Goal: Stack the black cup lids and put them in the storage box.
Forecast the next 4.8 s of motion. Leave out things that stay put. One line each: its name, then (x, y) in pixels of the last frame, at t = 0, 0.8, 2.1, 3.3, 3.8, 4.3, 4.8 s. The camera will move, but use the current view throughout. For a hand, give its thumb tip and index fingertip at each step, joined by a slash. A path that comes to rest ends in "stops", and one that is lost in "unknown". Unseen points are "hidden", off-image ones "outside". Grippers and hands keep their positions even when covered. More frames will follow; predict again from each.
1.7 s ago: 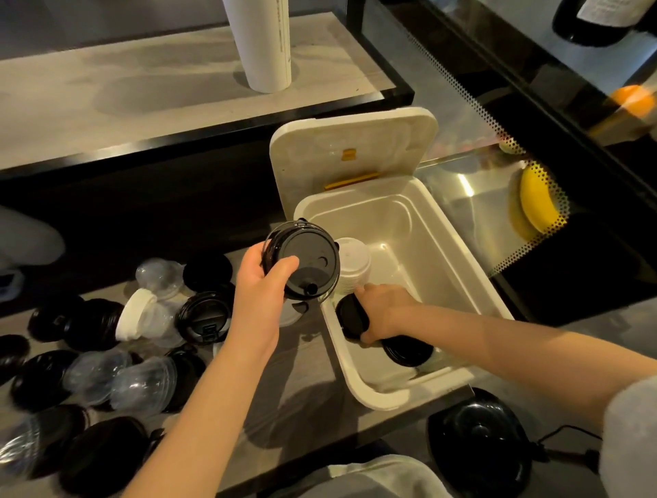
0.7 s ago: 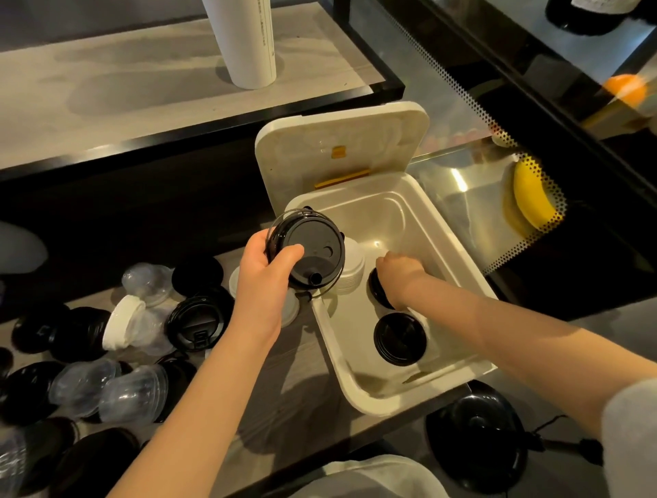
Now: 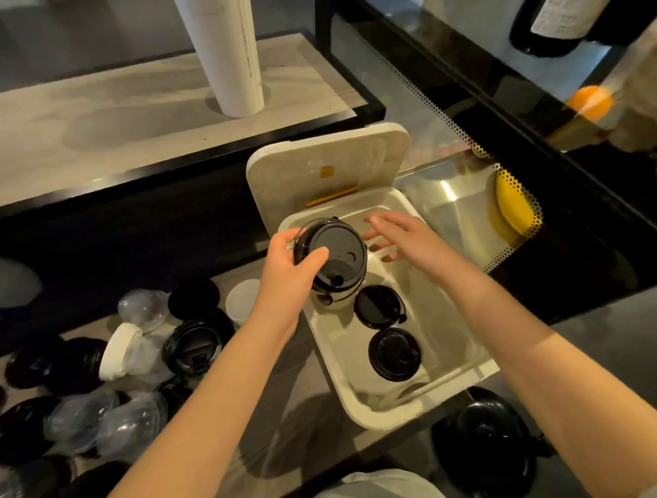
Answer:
stack of black cup lids with tabs: (332, 256) (383, 297) (380, 298) (356, 329) stops
black cup lid: (394, 353) (394, 353) (394, 353) (394, 353) (379, 368) (389, 325) (402, 353)
left hand: (325, 247)/(310, 228) (335, 273)/(336, 254) (328, 283)/(330, 276) (330, 283)/(339, 272) (352, 335)/(359, 332) (345, 331)/(354, 329) (346, 328)/(355, 327)
right hand: (369, 218)/(360, 220) (379, 289)/(383, 275) (368, 321)/(369, 287) (353, 326)/(362, 300) (383, 368)/(386, 352) (402, 310)/(393, 307) (427, 355)/(408, 346)

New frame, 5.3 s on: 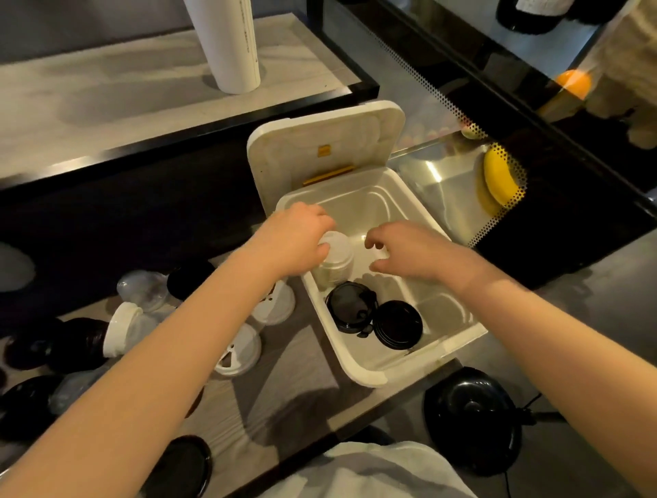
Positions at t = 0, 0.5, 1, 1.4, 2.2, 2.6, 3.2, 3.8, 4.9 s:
stack of ridged black cup lids: (193, 313) (193, 313) (192, 324) (205, 319) (131, 319) (94, 323) (79, 319) (104, 326) (67, 334)
black cup lid: hidden hidden hidden hidden hidden (195, 310) (183, 296) (132, 297) hidden
black cup lid: hidden hidden hidden hidden hidden (151, 337) (151, 337) (151, 337) (185, 326)
left hand: (329, 239)/(334, 220) (162, 299)/(157, 268) (177, 325)/(164, 314) (185, 307)/(182, 301) (123, 307)/(138, 308) (80, 319)/(77, 310) (75, 321)/(72, 308) (99, 318)/(100, 303) (56, 339)/(54, 324)
right hand: (368, 264)/(364, 244) (222, 289)/(225, 267) (204, 350)/(208, 296) (215, 345)/(217, 300) (164, 324)/(142, 317) (198, 311)/(193, 272) (169, 307)/(179, 284) (127, 271)/(145, 281) (184, 348)/(178, 313)

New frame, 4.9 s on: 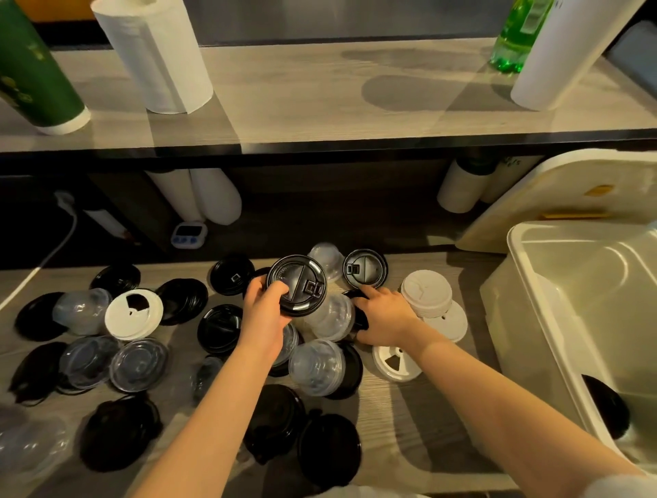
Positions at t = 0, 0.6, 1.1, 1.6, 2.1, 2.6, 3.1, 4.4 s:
stack of ridged black cup lids: (297, 285) (311, 283) (319, 296) (297, 288) (290, 285) (306, 299) (303, 335) outside
black cup lid: (356, 311) (366, 276) (321, 292) (297, 288) (290, 285) (305, 297) hidden hidden
black cup lid: (364, 269) (364, 269) (364, 269) (360, 268) (357, 281) (353, 291) (308, 327) outside
left hand: (286, 285)/(284, 272) (307, 282)/(300, 267) (308, 287)/(308, 273) (288, 288)/(286, 273) (283, 289)/(278, 275) (303, 298)/(294, 275) (274, 317)/(288, 299) (644, 327)/(645, 311)
right hand: (356, 333)/(351, 296) (372, 271)/(374, 254) (328, 280)/(332, 268) (355, 285)/(363, 243) (362, 286)/(357, 271) (342, 285)/(353, 259) (306, 320)/(312, 294) outside

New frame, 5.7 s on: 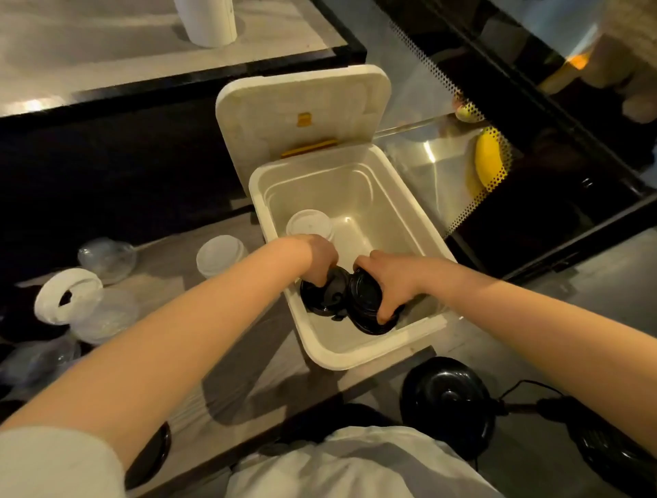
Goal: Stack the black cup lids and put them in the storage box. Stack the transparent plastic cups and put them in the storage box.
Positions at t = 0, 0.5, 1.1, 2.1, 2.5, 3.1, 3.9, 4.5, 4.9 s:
white cup lid: (187, 326) (187, 326) (187, 326) (187, 326) (192, 329) (149, 294) (86, 283) (109, 295) (113, 312)
short stack of white cup lids: (221, 257) (221, 257) (221, 257) (221, 257) (221, 257) (221, 257) (213, 258) (143, 262) (124, 298)
left hand: (323, 277)/(329, 269) (322, 296)/(318, 290) (334, 253)/(334, 237) (86, 356)/(70, 322) (104, 364)/(89, 330) (130, 286)/(147, 287) (81, 278)/(75, 274) (88, 283)/(85, 280) (99, 283)/(123, 279)
right hand: (378, 323)/(354, 272) (365, 323)/(354, 279) (358, 282)/(356, 246) (165, 331)/(154, 299) (196, 355)/(173, 306) (145, 331)/(136, 255) (195, 289)/(206, 233) (133, 295)/(152, 232) (104, 338)/(118, 255)

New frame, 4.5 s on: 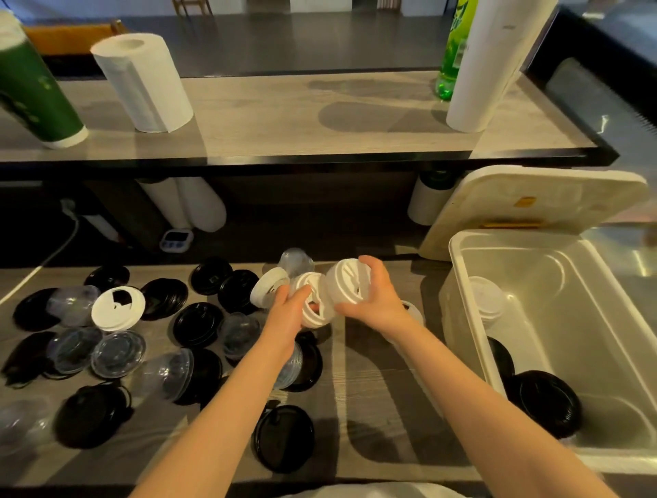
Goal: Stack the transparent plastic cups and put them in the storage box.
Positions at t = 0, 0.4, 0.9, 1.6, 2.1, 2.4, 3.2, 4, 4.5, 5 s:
white cup lid: (313, 300) (327, 317) (313, 316) (298, 306) hidden hidden hidden hidden hidden hidden
short stack of white cup lids: (348, 282) (340, 308) (326, 312) (311, 301) (339, 307) (353, 312) (485, 288) (502, 283) (486, 289) (489, 289)
white cup lid: (412, 313) (412, 313) (391, 322) (390, 315) (356, 303) (364, 308) (498, 284) (514, 273) (496, 282) (498, 282)
left hand: (308, 286)/(296, 281) (326, 291)/(334, 292) (323, 307)/(309, 296) (309, 296)/(287, 283) (326, 291)/(323, 290) (330, 287)/(340, 289) (482, 283)/(472, 258) (498, 267)/(485, 271) (483, 274)/(466, 272) (488, 272)/(475, 267)
right hand: (335, 307)/(358, 260) (322, 336)/(343, 273) (368, 333)/(381, 294) (377, 331)/(392, 292) (335, 331)/(358, 268) (345, 338)/(364, 269) (508, 306)/(515, 237) (517, 274)/(510, 281) (493, 278)/(488, 285) (502, 275)/(496, 283)

